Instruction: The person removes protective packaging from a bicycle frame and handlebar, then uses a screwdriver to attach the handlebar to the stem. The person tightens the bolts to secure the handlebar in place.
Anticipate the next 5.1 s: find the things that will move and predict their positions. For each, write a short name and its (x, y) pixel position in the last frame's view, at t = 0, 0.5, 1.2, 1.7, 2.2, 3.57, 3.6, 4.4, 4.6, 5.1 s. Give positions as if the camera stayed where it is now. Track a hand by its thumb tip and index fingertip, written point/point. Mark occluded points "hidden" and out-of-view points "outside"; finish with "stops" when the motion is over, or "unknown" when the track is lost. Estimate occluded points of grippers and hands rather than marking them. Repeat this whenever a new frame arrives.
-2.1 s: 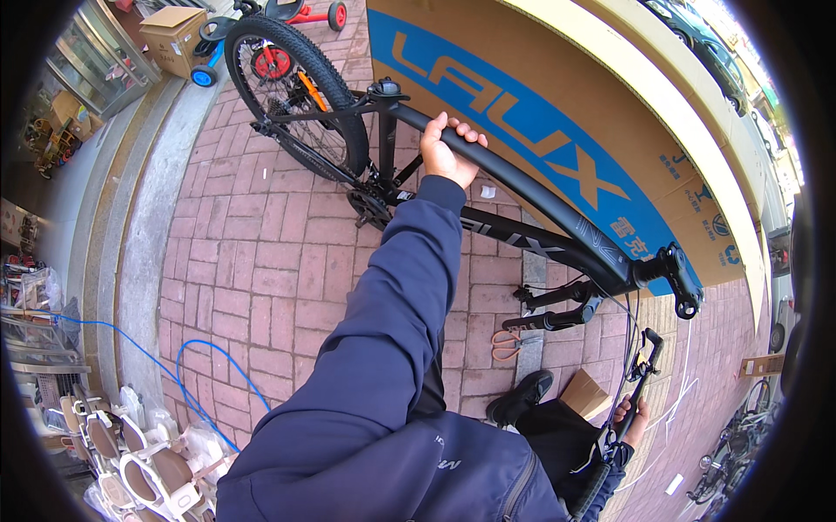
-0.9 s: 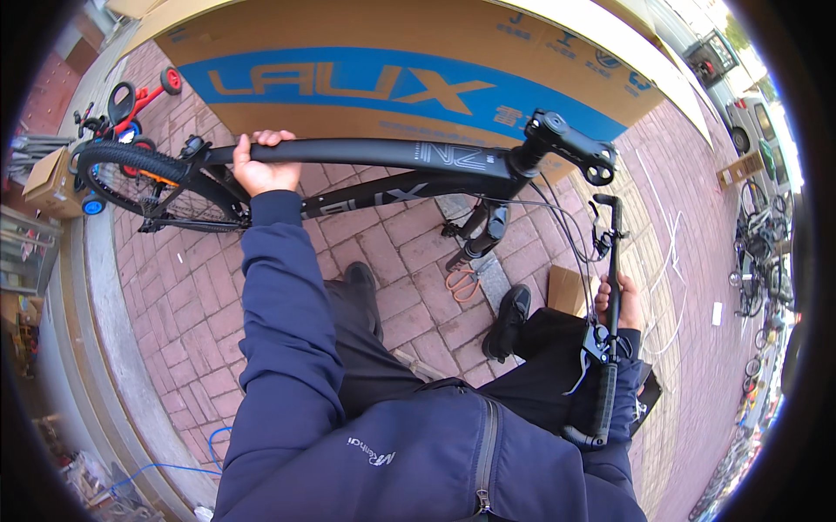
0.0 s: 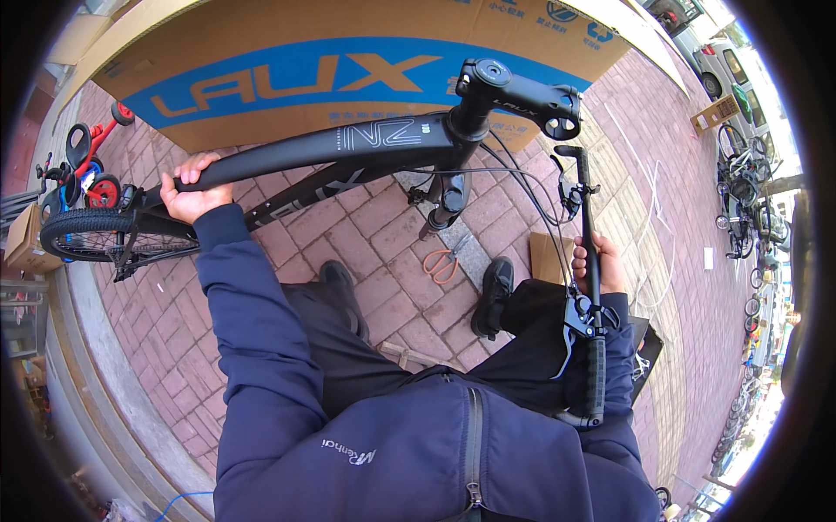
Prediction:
black bicycle frame with fork, stem and rear wheel: (298, 151) (308, 151) (325, 147) (325, 147) (316, 147) (317, 145) (318, 144) (324, 159) (322, 159) (296, 159)
black handlebar with brake levers: (592, 274) (597, 273) (592, 280) (585, 279) (584, 277) (569, 269) (567, 267) (464, 249) (453, 245) (453, 237)
left hand: (162, 175)/(177, 178) (181, 166)/(193, 171) (236, 138)/(206, 137) (439, 201)/(433, 190) (466, 181)/(464, 182) (449, 180)/(438, 170) (450, 182)/(439, 174) (465, 136)/(450, 105) (468, 148)/(458, 114) (445, 161)/(410, 125)
right hand: (594, 231)/(580, 241) (598, 233)/(586, 242) (595, 237)/(584, 246) (589, 237)/(582, 247) (589, 242)/(583, 249) (575, 235)/(573, 241) (571, 233)/(569, 239) (461, 232)/(457, 247) (450, 231)/(450, 242) (459, 239)/(458, 236)

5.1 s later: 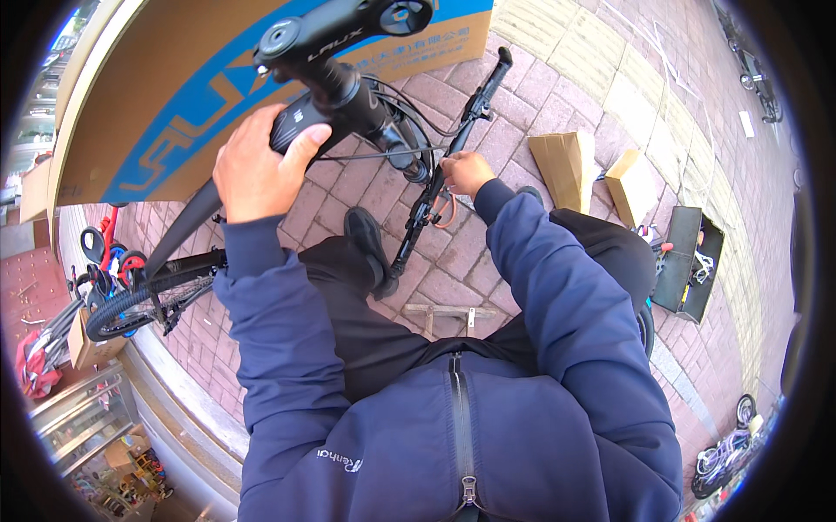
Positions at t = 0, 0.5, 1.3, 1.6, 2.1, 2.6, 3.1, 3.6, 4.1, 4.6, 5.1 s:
black bicycle frame with fork, stem and rear wheel: (209, 198) (209, 186) (201, 190) (201, 189) (208, 205) (281, 160) (255, 175) (236, 174) (248, 179) (222, 197) (222, 197)
black handlebar with brake levers: (439, 176) (460, 139) stops
yellow T-handle hex key: hidden hidden hidden hidden hidden hidden (609, 276) (605, 282) (584, 224) (516, 56) (520, 37)
left hand: (325, 130)/(281, 112) (329, 114)/(278, 97) (317, 110)/(271, 96) (318, 112)/(273, 97) (320, 95)/(271, 51) (264, 80)/(243, 37) (157, 136)/(191, 73) (122, 169)/(167, 86) (176, 148)/(194, 81) (410, 124)/(395, 89) (449, 56)/(469, 54)
right hand: (444, 177)/(443, 173) (407, 147)/(414, 109) (382, 173)/(379, 120) (384, 174)/(379, 123) (406, 45)/outside (621, 166)/(619, 163) (562, 278)/(567, 281) (589, 267)/(589, 270) (581, 232)/(579, 229) (528, 82)/(529, 72) (516, 59)/(527, 28)

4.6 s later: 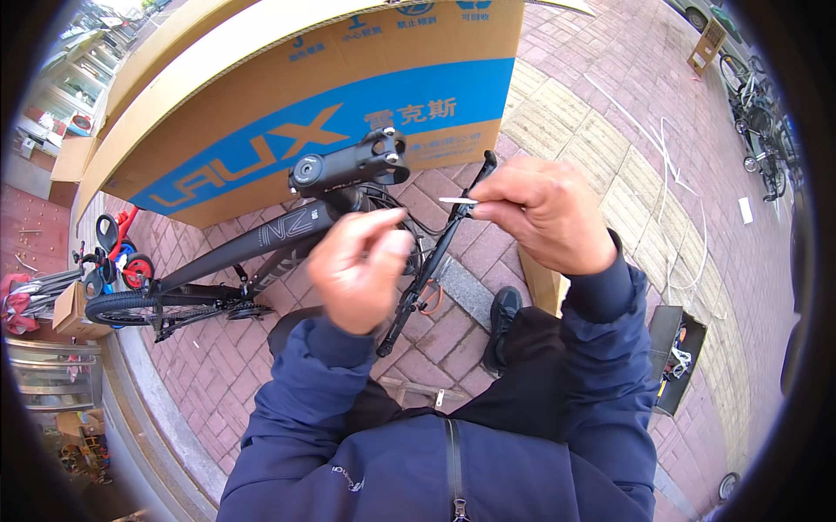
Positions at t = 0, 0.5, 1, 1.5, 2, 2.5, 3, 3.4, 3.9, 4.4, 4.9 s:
yellow T-handle hex key: (468, 201) (476, 185) (492, 172) (499, 170) (501, 164) (502, 159) (493, 160) (499, 167) (502, 164) stops
left hand: (392, 238)/(387, 208) (432, 185)/(451, 181) (423, 175)/(442, 167) (419, 176)/(443, 167) stops
right hand: (489, 211)/(492, 203) (483, 191)/(498, 163) (516, 157)/(521, 140) (540, 141)/(531, 133) (533, 156)/(539, 116) (552, 135)/(536, 138) (539, 179)/(522, 143) (534, 167)/(533, 153) (574, 182)/(536, 157) (548, 179)/(531, 156) (555, 184)/(535, 157)

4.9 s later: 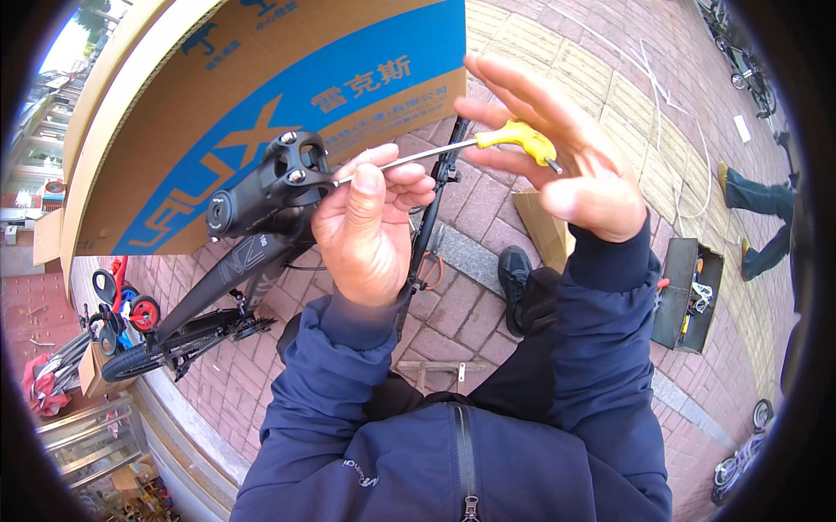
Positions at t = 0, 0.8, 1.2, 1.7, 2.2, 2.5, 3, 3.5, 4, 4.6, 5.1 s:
yellow T-handle hex key: (457, 145) (465, 158) (455, 135) (453, 132) (458, 142) (454, 138) (452, 142) (442, 122) (441, 125) (440, 118) (439, 112)
left hand: (354, 176)/(386, 145) (358, 172)/(388, 143) (361, 171)/(386, 140) (362, 170)/(388, 140) (362, 172)/(388, 141) (358, 169)/(388, 140) (358, 174)/(386, 146) (343, 147)/(373, 120) (340, 145)/(369, 124) (350, 143)/(386, 126) (363, 135)/(388, 118)
right hand: (539, 149)/(504, 116) (573, 85)/(530, 46) (553, 85)/(488, 108) (535, 80)/(510, 121) (547, 101)/(516, 86) (532, 118)/(506, 90) (505, 115)/(493, 65) (491, 102)/(469, 97) (480, 92)/(468, 117) (469, 105)/(483, 94) (499, 65)/(493, 121)

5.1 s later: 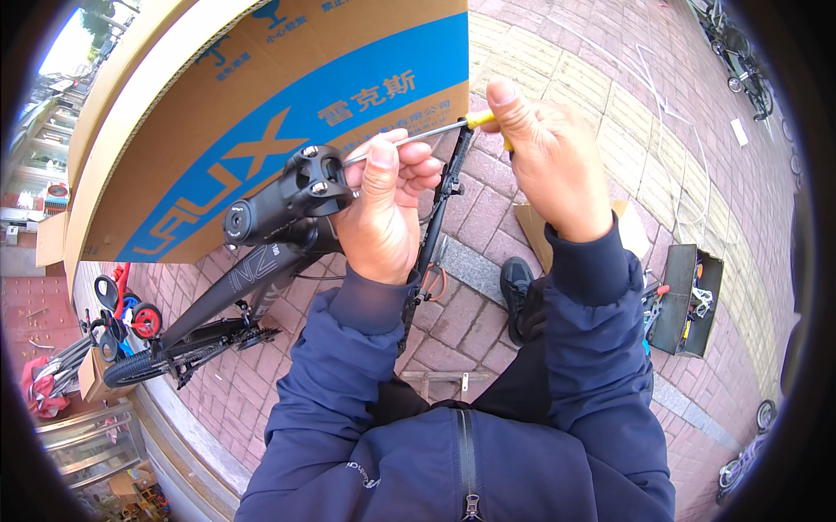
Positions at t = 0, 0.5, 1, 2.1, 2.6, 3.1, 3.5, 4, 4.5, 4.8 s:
yellow T-handle hex key: (447, 128) (448, 129) (450, 131) (446, 127) (449, 135) (488, 149) (476, 152) (469, 150) (470, 148) (483, 111)
left hand: (375, 149)/(398, 134) (369, 151)/(393, 130) (367, 152)/(393, 129) (368, 156)/(387, 136) (374, 162)/(388, 143) (410, 182)/(433, 157) (376, 196)/(432, 148) (369, 183)/(435, 144) (420, 199)/(454, 174) (314, 225)/(289, 187)
right hand: (504, 84)/(497, 136) (514, 128)/(489, 68) (514, 137)/(486, 118) (536, 91)/(499, 93) (501, 140)/(482, 105) (540, 143)/(514, 113) (550, 133)/(520, 116) (547, 130)/(514, 116) (530, 143)/(515, 103) (533, 112)/(526, 75)

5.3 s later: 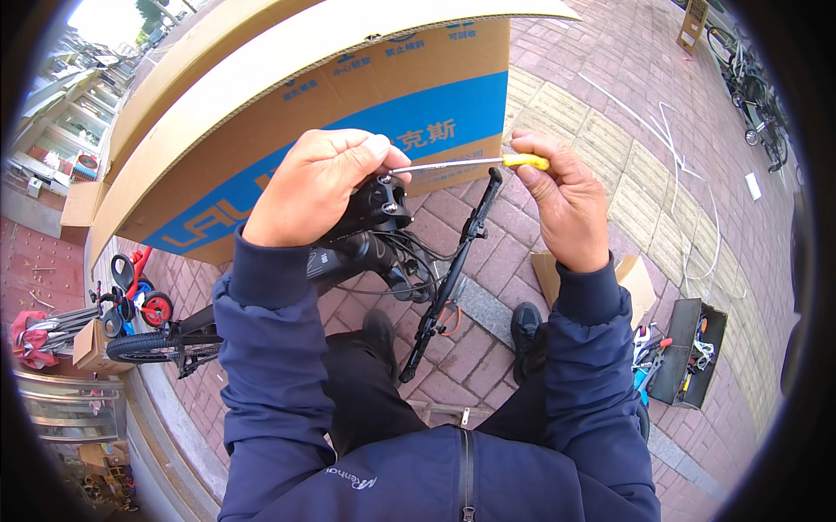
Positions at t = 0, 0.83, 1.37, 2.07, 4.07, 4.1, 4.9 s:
yellow T-handle hex key: (481, 162) (482, 152) (455, 160) (444, 133) (445, 131) (445, 136) (459, 141)
left hand: (385, 141)/(400, 169) (399, 158)/(410, 181) (389, 162)/(383, 174) (368, 147)/(363, 160) (367, 162)/(353, 160) (367, 163)/(352, 159) (374, 158)/(363, 161)
right hand: (520, 169)/(517, 143) (528, 152)/(522, 114) (522, 145)/(516, 102) (487, 147)/(522, 91) (506, 151)/(510, 98) (504, 157)/(506, 98) (474, 147)/(508, 103)

